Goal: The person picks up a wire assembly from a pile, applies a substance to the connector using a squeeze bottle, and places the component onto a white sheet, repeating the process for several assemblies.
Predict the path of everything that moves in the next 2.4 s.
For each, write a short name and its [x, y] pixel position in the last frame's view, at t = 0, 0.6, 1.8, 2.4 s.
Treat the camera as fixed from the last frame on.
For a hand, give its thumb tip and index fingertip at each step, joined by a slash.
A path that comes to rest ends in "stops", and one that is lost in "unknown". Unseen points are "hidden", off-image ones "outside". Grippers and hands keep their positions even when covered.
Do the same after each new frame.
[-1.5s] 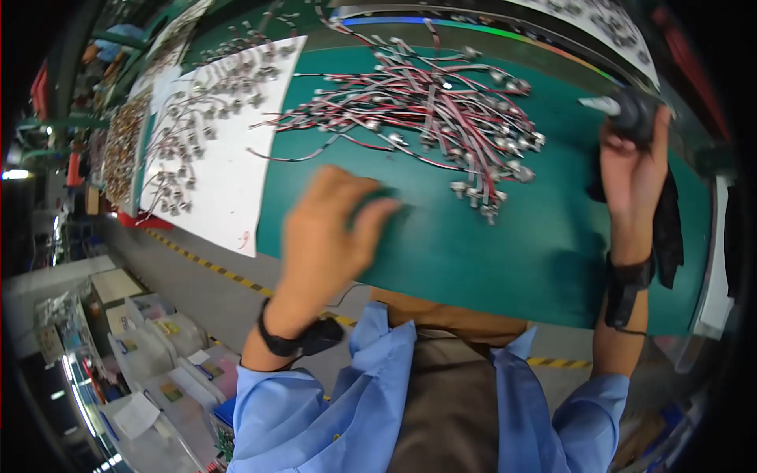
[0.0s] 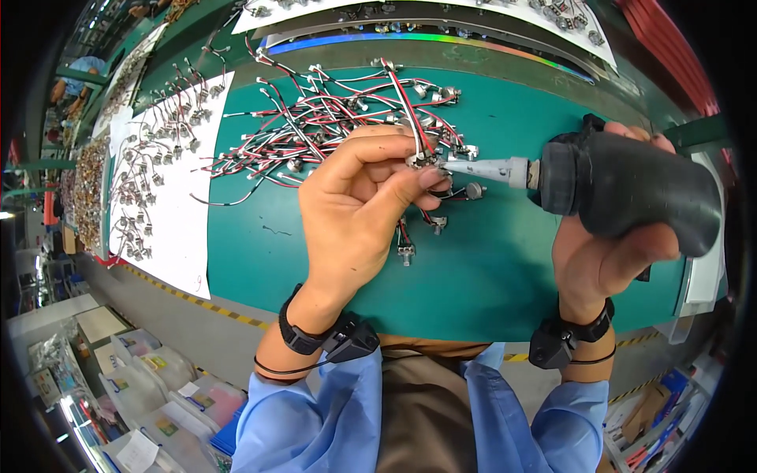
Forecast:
black squeeze bottle with grey nozzle: [615, 186] [605, 197] [609, 202] [606, 178]
right hand: [676, 264]/[652, 119] [648, 343]/[655, 150] [630, 282]/[648, 133] [636, 268]/[636, 124]

